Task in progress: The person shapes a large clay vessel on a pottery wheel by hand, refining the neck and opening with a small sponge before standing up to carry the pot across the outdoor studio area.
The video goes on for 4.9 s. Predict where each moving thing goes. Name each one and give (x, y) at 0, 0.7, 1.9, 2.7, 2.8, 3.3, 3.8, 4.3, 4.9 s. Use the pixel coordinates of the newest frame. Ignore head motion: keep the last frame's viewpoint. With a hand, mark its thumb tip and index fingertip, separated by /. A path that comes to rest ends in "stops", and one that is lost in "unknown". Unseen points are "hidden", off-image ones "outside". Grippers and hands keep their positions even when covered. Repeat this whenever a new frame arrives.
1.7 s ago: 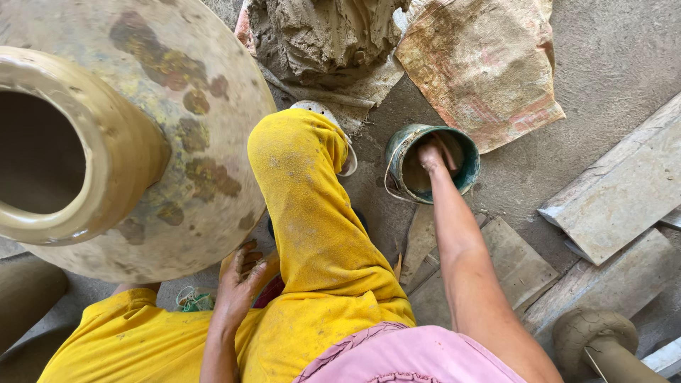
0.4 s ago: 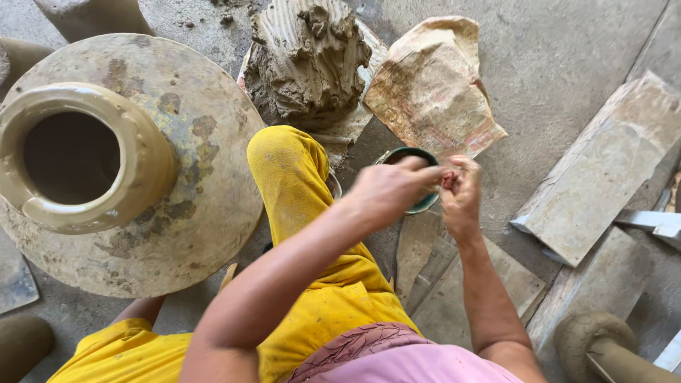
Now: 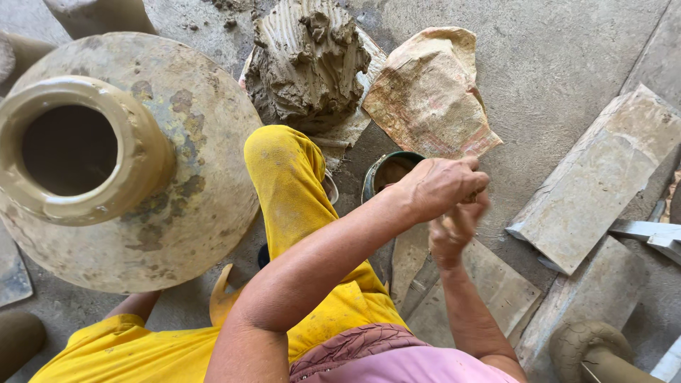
round pottery wheel: (128, 162) (128, 162) (128, 162) (128, 162) (128, 162) (128, 162) (136, 167) (148, 163) (151, 161)
wet red cloth: (468, 199) (412, 204) (461, 145) (364, 94) (353, 50) (201, 72) (89, 88) (110, 55) (110, 51)
left hand: (467, 190)/(469, 186) (417, 191)/(422, 192) (472, 149)/(470, 133) (447, 29)/outside (409, 56)/(393, 10) (1, 274)/outside (63, 225)/(24, 239) (129, 254)/(109, 283) (123, 252)/(102, 272)
right hand: (430, 208)/(438, 203) (396, 216)/(393, 203) (408, 179)/(417, 165) (439, 51)/(434, 34) outside unknown

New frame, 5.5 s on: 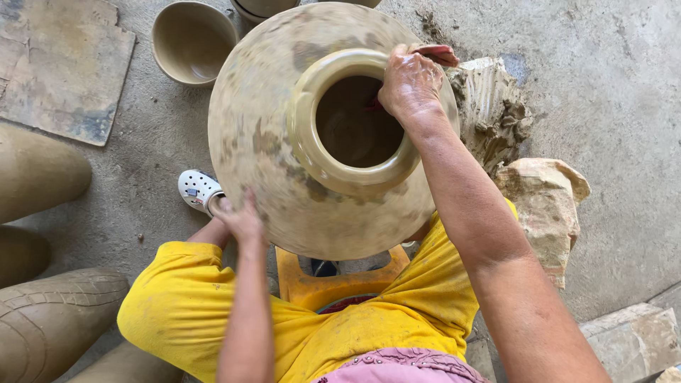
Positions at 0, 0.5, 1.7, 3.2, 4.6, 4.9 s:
wet red cloth: (428, 56) (421, 48) (427, 45) (429, 40) (426, 42) (420, 40)
left hand: (252, 184)/(212, 193) (231, 152)/(196, 158) (385, 285)/(381, 264) (252, 186)/(224, 185) (374, 278)/(365, 259) (373, 277)/(364, 259)
right hand: (392, 85)/(404, 62) (387, 79)/(399, 55) (390, 80)/(401, 60) (397, 76)/(405, 58) (387, 71)/(402, 53) (388, 73)/(395, 55)

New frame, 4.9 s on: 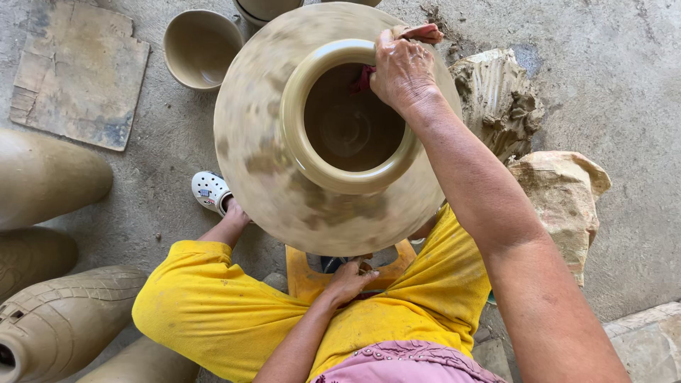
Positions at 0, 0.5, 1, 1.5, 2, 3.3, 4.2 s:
left hand: (378, 273)/(369, 256) (371, 276)/(368, 261) (249, 182)/(244, 187) (375, 278)/(375, 267) (245, 179)/(232, 187) (365, 271)/(361, 262) (379, 278)/(371, 259)
right hand: (384, 69)/(391, 51) (387, 69)/(394, 52) (395, 64)/(402, 47) (394, 69)/(400, 45) (401, 67)/(403, 38) (396, 66)/(400, 34) (397, 62)/(400, 31)

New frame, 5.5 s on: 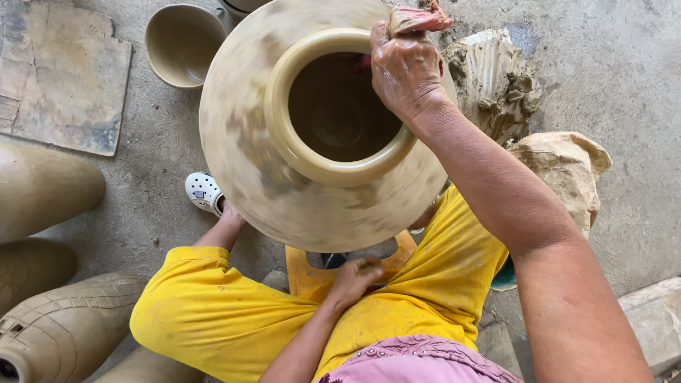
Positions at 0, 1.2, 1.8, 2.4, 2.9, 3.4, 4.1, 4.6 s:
left hand: (376, 271)/(375, 263) (379, 267)/(374, 252) (379, 269)/(371, 253) (378, 275)/(370, 257) (227, 164)/(221, 154) (386, 267)/(385, 263) (253, 183)/(251, 173) (382, 269)/(381, 258)

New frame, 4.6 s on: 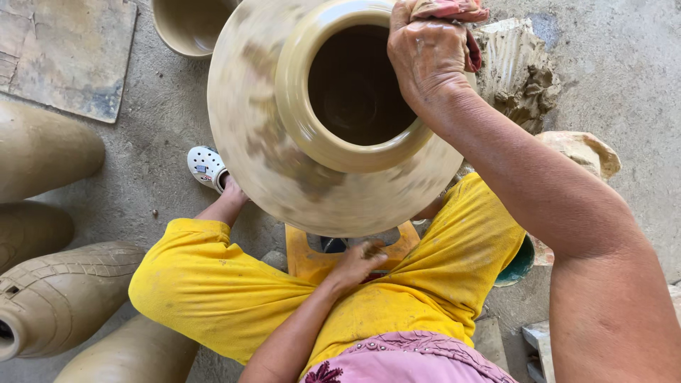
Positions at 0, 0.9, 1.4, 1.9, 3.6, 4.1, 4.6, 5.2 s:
large wet clay vessel: (361, 85) (362, 84) (363, 85) (351, 86) (351, 86) (351, 86) (344, 83) (357, 87)
wet red cloth: (449, 12) (464, 31) (472, 38) (655, 197) (496, 228) stops
flat orange shaping tool: hidden hidden hidden hidden (511, 285) (669, 150) (416, 103) (430, 119)
left hand: (384, 261)/(383, 250) (383, 259)/(374, 243) (382, 261)/(373, 243) (375, 267)/(367, 246) (328, 217)/(325, 208) (408, 273)/(406, 259) (335, 61)/(394, 90) (362, 106)/(387, 86)
right hand: (419, 38)/outside (423, 49)/outside (420, 55)/(421, 13) outside (519, 290)/(523, 291) (680, 175)/outside (402, 110)/(412, 97) (425, 116)/(423, 107)

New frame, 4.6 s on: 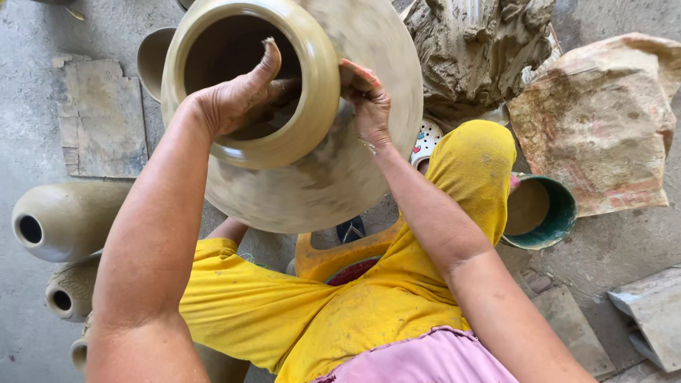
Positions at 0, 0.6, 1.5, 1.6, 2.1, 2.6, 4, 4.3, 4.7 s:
large wet clay vessel: (250, 81) (253, 81) (251, 85) (252, 85) (255, 81) (248, 86) (240, 91) stops
flat orange shaping tool: (360, 73) (359, 86) (356, 83) (357, 84) (354, 80) (350, 81) (343, 81) (342, 83) (337, 83)
left hand: (235, 64)/(301, 70) (283, 96)/(304, 69) (284, 93)/(312, 54) (286, 97)/(309, 56) (235, 12)/(332, 48) (235, 27)/(321, 42) (257, 26)/(331, 50) (254, 34)/(326, 56) (254, 31)/(329, 58)
right hand: (349, 86)/(351, 69) (353, 84)/(346, 77) (344, 87)/(341, 71) (345, 85)/(341, 73) (345, 84)/(340, 70) stops

